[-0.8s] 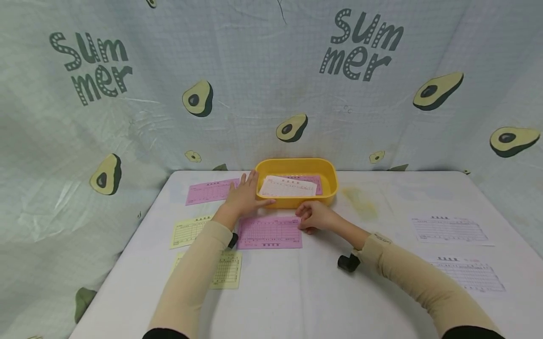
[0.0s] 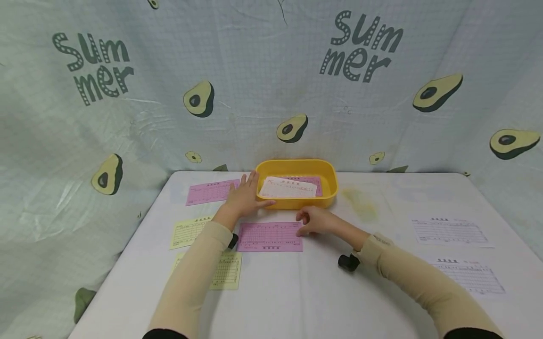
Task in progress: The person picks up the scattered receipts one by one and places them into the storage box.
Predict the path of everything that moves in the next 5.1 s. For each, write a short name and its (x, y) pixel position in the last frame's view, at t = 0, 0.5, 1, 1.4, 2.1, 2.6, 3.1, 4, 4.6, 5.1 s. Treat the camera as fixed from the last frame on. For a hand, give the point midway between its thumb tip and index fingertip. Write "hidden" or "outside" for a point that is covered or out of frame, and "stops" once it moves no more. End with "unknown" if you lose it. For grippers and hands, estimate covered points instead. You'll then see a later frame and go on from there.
pink receipt: (271, 236) (270, 236) (270, 233) (278, 235) (295, 228) (304, 204) (306, 181) (295, 180) (291, 184) (292, 185)
right hand: (294, 228) (294, 229) (292, 225) (297, 222) (316, 213) (329, 194) (330, 175) (317, 170) (311, 171) (311, 172)

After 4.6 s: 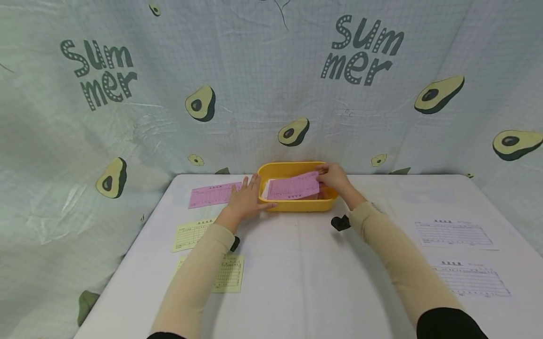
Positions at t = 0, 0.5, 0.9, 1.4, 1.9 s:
right hand: (313, 174) (313, 175) (318, 170) (327, 165) (347, 171)

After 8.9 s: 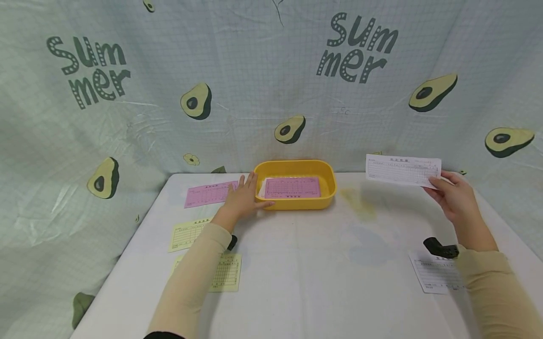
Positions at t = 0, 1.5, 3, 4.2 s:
white receipt: (403, 170) (306, 175) (287, 186) (286, 187)
right hand: (425, 173) (327, 169) (307, 169) (355, 188)

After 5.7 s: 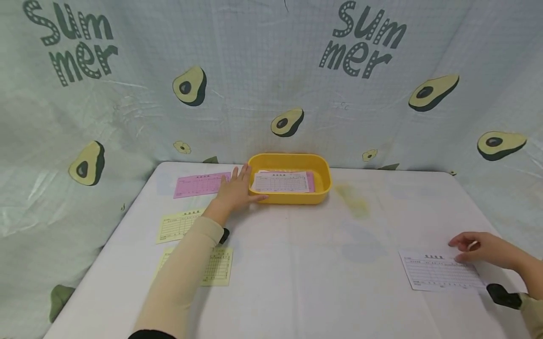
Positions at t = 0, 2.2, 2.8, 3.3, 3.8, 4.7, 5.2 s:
white receipt: (442, 270) hidden (451, 257) (439, 235) (420, 212) (392, 181) (360, 174)

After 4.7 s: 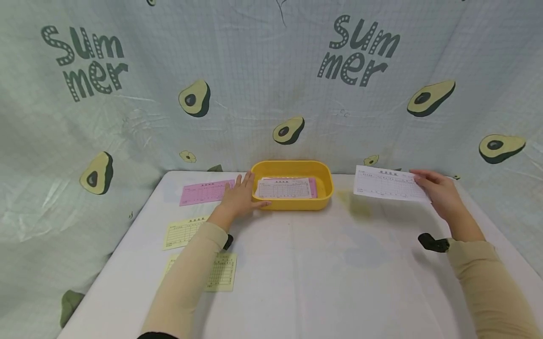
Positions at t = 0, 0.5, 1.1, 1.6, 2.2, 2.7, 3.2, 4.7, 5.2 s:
white receipt: (391, 185) (359, 178) (326, 175) (303, 175) (290, 183) (285, 185) stops
right hand: (405, 174) (378, 168) (342, 164) (320, 163) (304, 169) (301, 170) (303, 168) (320, 179) unknown

